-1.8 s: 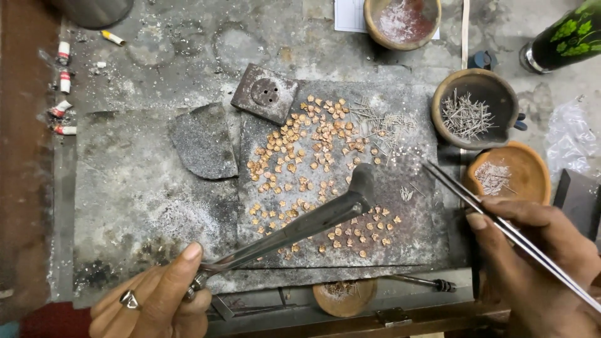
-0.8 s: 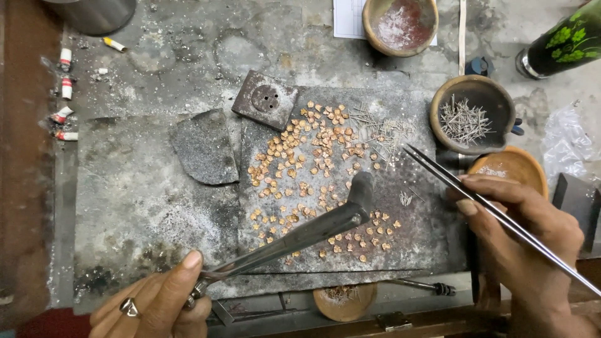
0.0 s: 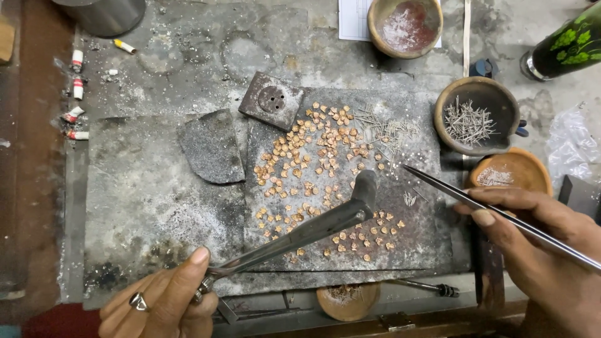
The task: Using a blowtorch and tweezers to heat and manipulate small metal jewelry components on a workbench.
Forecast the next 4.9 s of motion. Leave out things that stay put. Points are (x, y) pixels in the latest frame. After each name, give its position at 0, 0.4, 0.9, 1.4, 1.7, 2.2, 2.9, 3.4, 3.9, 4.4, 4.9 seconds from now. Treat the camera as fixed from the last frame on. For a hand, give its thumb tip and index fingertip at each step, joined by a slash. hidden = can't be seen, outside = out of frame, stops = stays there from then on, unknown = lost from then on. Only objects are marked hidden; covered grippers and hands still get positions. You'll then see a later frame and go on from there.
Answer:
metal blowtorch: (289, 241) (289, 242) (287, 243) (290, 241) (291, 243) (287, 242) (281, 244) (281, 242) (271, 231) (284, 241) (296, 243)
long steel tweezers: (507, 218) (505, 223) (492, 213) (485, 213) (487, 216) (490, 217) (513, 216) (476, 300) outside (509, 220) (523, 239)
left hand: (199, 274)/(199, 256) (200, 273)/(199, 256) (201, 274)/(196, 254) (197, 273)/(195, 254) (197, 274)/(193, 256) (204, 274)/(196, 254) (213, 308)/(197, 256) (196, 287)/(193, 258) (182, 279)/(185, 259) (211, 292)/(198, 266) (212, 283)/(208, 260)
right hand: (477, 208)/(475, 197) (481, 222)/(481, 199) (466, 212)/(463, 194) (449, 211)/(443, 192) (461, 220)/(454, 198) (475, 222)/(466, 202) (483, 213)/(480, 194) (469, 327)/(457, 301) outside (465, 202)/(470, 188) (493, 236)/(500, 219)

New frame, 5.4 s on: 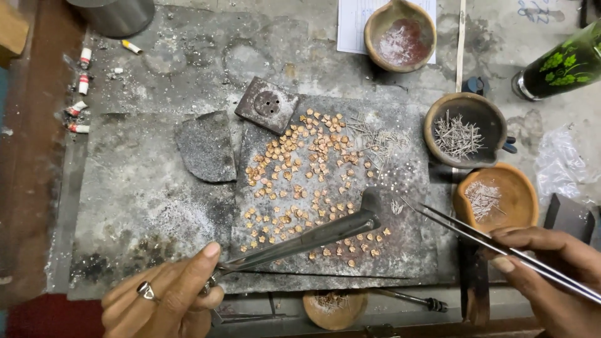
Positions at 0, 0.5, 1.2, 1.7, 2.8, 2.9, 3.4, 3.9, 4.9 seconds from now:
metal blowtorch: (297, 245) (339, 236) (363, 228) (368, 226) (369, 227) (368, 228) (310, 267) (318, 264) (321, 263)
long steel tweezers: (507, 252) (510, 274) (505, 271) (498, 265) (497, 264) (497, 265) (476, 278) (463, 278) (464, 277)
left hand: (198, 267)/(213, 249) (235, 255)/(261, 237) (290, 252)/(293, 227) (298, 249)/(301, 227) (300, 254)/(302, 228) (296, 253)/(298, 230) (224, 278)/(225, 258) (248, 277)/(244, 258) (252, 278)/(248, 258)
right hand: (498, 259)/(505, 238) (492, 276)/(496, 271) (484, 250)/(494, 248) (479, 244)/(487, 243) (478, 245)/(488, 243) (479, 246)/(489, 244) (462, 276)/(467, 269) (451, 272)/(459, 269) (452, 270)/(460, 268)

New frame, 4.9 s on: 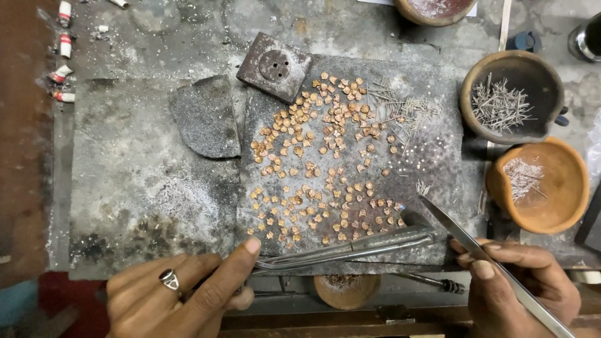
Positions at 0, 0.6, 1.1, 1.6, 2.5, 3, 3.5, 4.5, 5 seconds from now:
metal blowtorch: (336, 253) (337, 250) (320, 246) (290, 218) (302, 205) (307, 204) (333, 218) (345, 215) (343, 216)
long steel tweezers: (494, 266) (493, 265) (492, 265) (500, 268) (531, 216) (519, 179) (521, 246) (512, 232) (510, 232)
left hand: (259, 267)/(253, 247) (260, 263)/(254, 242) (210, 259)/(223, 237) (176, 259)/(176, 229) (196, 240)/(196, 222) (211, 246)/(208, 217) (249, 252)/(247, 225) (265, 249)/(261, 224) (264, 248)/(259, 224)
right hand: (480, 258)/(490, 255) (479, 258)/(491, 254) (477, 259)/(490, 254) (488, 266)/(497, 257) (519, 220)/(532, 204) (502, 178)/(509, 167) (501, 237)/(516, 232) (492, 221)/(510, 217) (493, 223)/(512, 221)

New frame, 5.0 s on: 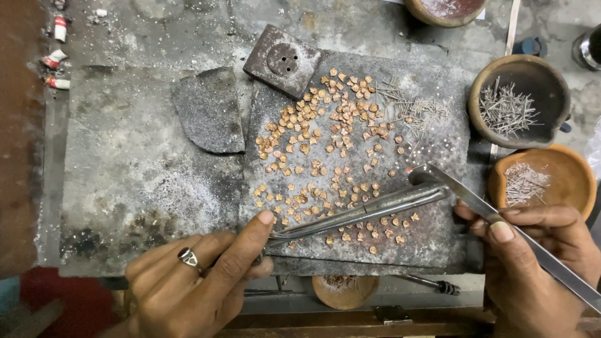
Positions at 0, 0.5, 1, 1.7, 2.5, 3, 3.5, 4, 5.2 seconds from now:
metal blowtorch: (354, 216) (334, 261) (333, 253) (340, 251) (343, 246) (318, 232) (309, 214) (312, 211) (326, 221)
long steel tweezers: (515, 236) (502, 268) (492, 269) (492, 266) (491, 263) (493, 264) (474, 309) (539, 166) (533, 254)
left hand: (271, 247)/(268, 222) (232, 262)/(235, 241) (244, 260)/(240, 241) (257, 258)/(249, 236) (259, 257)/(252, 236) (197, 249)/(206, 225) (183, 240)/(190, 221) (174, 240)/(202, 221) (213, 238)/(222, 222)
right hand: (498, 226)/(517, 224) (496, 272)/(510, 267) (485, 269)/(498, 269) (489, 266)/(504, 262) (487, 260)/(497, 260) (486, 257)/(496, 260) (529, 334)/(495, 307) (518, 162)/(526, 157) (510, 247)/(519, 236)

